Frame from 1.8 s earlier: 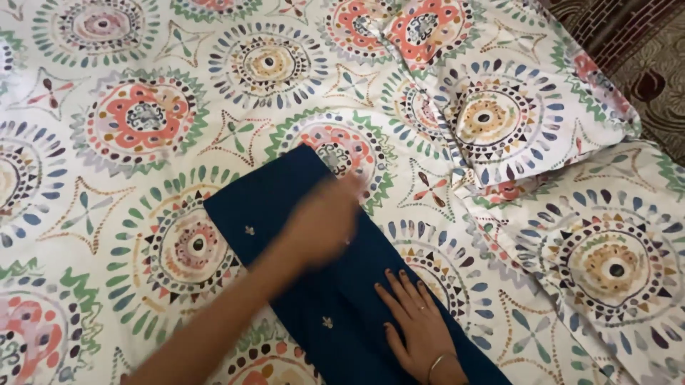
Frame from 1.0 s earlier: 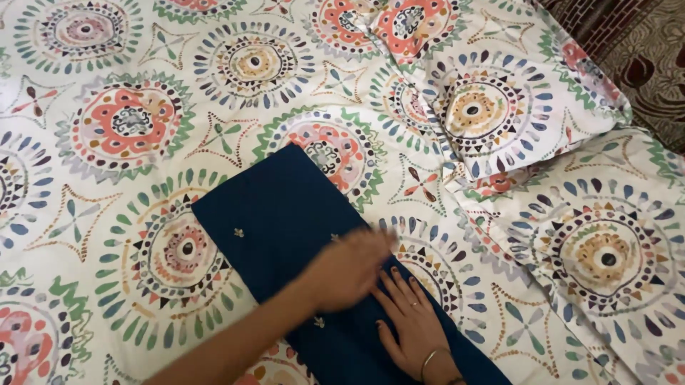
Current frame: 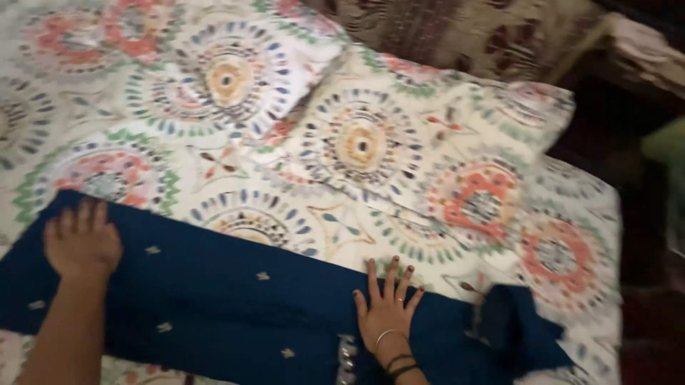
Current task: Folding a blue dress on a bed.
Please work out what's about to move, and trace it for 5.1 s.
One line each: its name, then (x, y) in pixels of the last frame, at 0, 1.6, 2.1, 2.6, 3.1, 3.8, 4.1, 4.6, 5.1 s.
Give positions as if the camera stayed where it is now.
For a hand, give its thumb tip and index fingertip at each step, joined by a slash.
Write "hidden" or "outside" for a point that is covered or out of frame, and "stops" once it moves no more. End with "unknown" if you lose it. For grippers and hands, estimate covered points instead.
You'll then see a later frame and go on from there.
dark blue embroidered dress: (262, 315) (299, 311) (300, 313) (307, 319) (333, 338) (333, 338) (333, 338) (346, 363) (365, 383)
right hand: (355, 293)/(371, 259) (572, 343)/(562, 346) (557, 345)/(558, 327) (560, 334)/(562, 334) (484, 345)/(502, 313) (499, 360)/(522, 332) outside/(591, 368) outside (608, 384)/(573, 377)

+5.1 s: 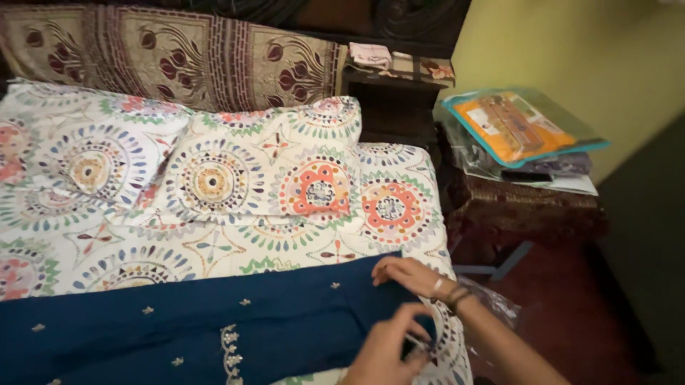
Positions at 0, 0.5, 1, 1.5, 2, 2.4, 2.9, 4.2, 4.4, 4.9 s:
dark blue embroidered dress: (214, 329) (200, 327) (198, 337) (200, 339) (196, 340) (192, 345) stops
left hand: (423, 359)/(427, 315) (265, 283)/(258, 291) (252, 275)/(239, 272) (336, 325)/(338, 313) (309, 327)/(306, 319) (242, 298)/(235, 308) (234, 308)/(227, 314) (287, 297)/(279, 272) (292, 294)/(281, 270) (299, 315)/(293, 288)
right hand: (391, 265)/(381, 274) (382, 266)/(385, 270) (382, 265)/(385, 267) (381, 265)/(382, 266) (379, 263)/(383, 262) (349, 301)/(363, 274) (342, 324)/(370, 269) (351, 284)/(360, 255) (360, 281)/(371, 255) (333, 316)/(345, 282)

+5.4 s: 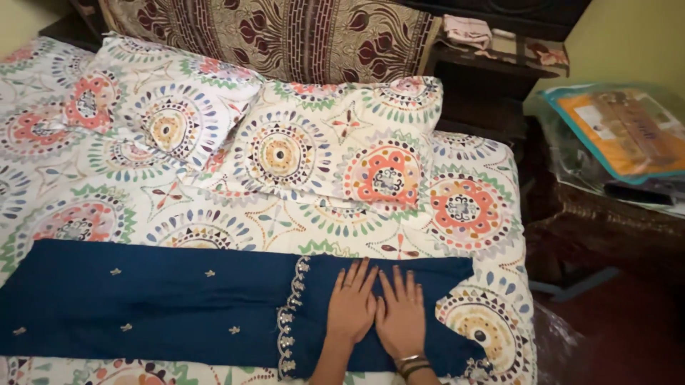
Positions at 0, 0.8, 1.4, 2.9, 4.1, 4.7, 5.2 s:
left hand: (371, 292)/(371, 265) (357, 289)/(356, 261) (366, 289)/(364, 264) (343, 288)/(335, 261) (171, 276)/(178, 250) (152, 279)/(154, 258) (35, 336)/(34, 312)
right hand: (378, 298)/(385, 270) (391, 296)/(394, 267) (373, 282)/(374, 253) (399, 281)/(406, 255) (252, 281)/(242, 253) (250, 281)/(240, 253) (243, 291)/(232, 257)

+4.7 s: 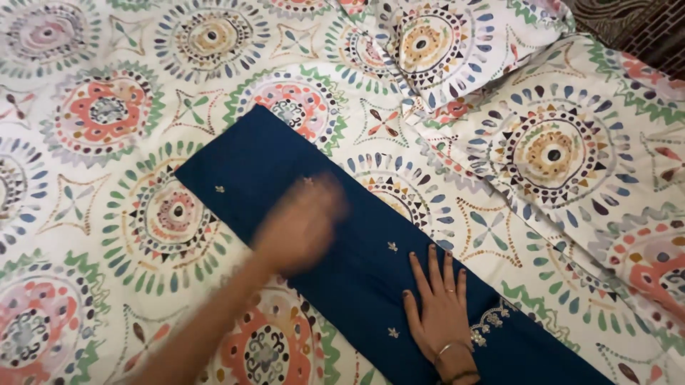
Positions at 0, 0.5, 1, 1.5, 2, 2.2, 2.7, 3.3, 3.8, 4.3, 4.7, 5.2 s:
dark blue embroidered dress: (391, 289) (391, 289) (386, 275) (390, 275) (382, 271) (382, 271) (382, 271) (321, 223) (322, 227) (321, 227) (324, 229) (325, 231)
left hand: (322, 226)/(334, 203) (208, 203)/(215, 179) (186, 163)/(182, 179) (178, 168)/(176, 172) (351, 226)/(363, 201) (328, 199)/(341, 176) (255, 138)/(231, 114) (278, 157)/(231, 125) stops
right hand: (408, 292)/(415, 253) (399, 302)/(408, 257) (324, 315)/(329, 300) (327, 325)/(323, 309) (377, 272)/(400, 233) (378, 273)/(400, 236) (379, 274)/(400, 236) (284, 143)/(267, 136) (278, 139)/(255, 128) (275, 139)/(254, 131) (279, 150)/(247, 134) (279, 152)/(252, 136)

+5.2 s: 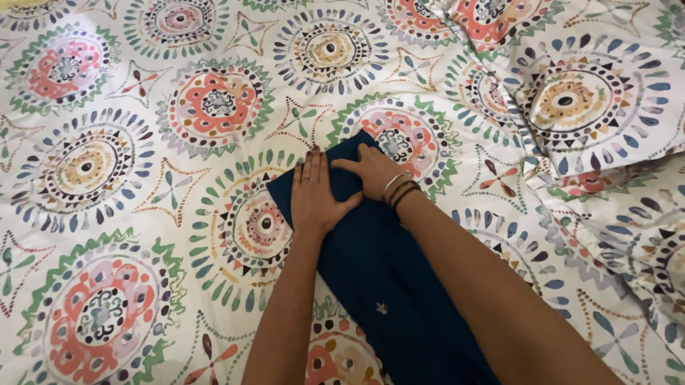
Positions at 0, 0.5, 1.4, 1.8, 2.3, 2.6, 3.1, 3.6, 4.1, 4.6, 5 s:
left hand: (362, 195)/(321, 152) (364, 194)/(319, 152) (347, 183)/(312, 151) (353, 188)/(347, 158) (362, 193)/(330, 151) (361, 193)/(329, 151) (351, 190)/(330, 153) (337, 184)/(329, 152) (358, 189)/(361, 159) (348, 156)/(350, 132) (340, 175)/(312, 166)
right hand: (360, 187)/(338, 166) (359, 180)/(346, 171) (371, 180)/(364, 164) (365, 188)/(374, 155) (371, 192)/(356, 164) (367, 185)/(353, 157) (360, 178)/(356, 150) (342, 166)/(350, 140) (364, 186)/(392, 146) (365, 185)/(398, 145) (384, 198)/(391, 148)

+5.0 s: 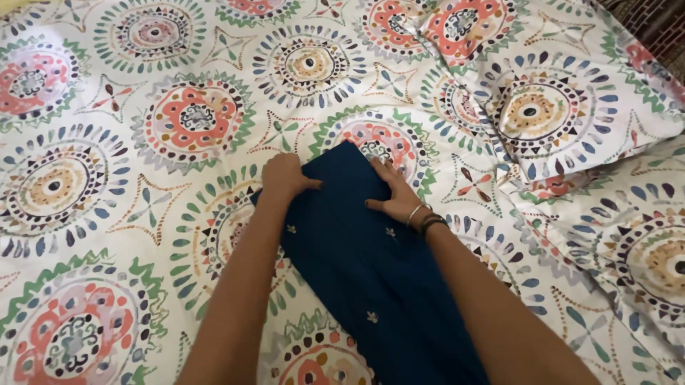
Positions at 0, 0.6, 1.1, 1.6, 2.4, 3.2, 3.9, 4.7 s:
dark blue embroidered dress: (391, 294) (424, 327) outside outside outside outside outside outside
left hand: (322, 186)/(294, 179) (318, 178)/(337, 166) outside/(604, 327) outside outside outside outside outside
right hand: (367, 207)/(371, 159) (440, 324)/(451, 277) outside outside outside outside outside outside

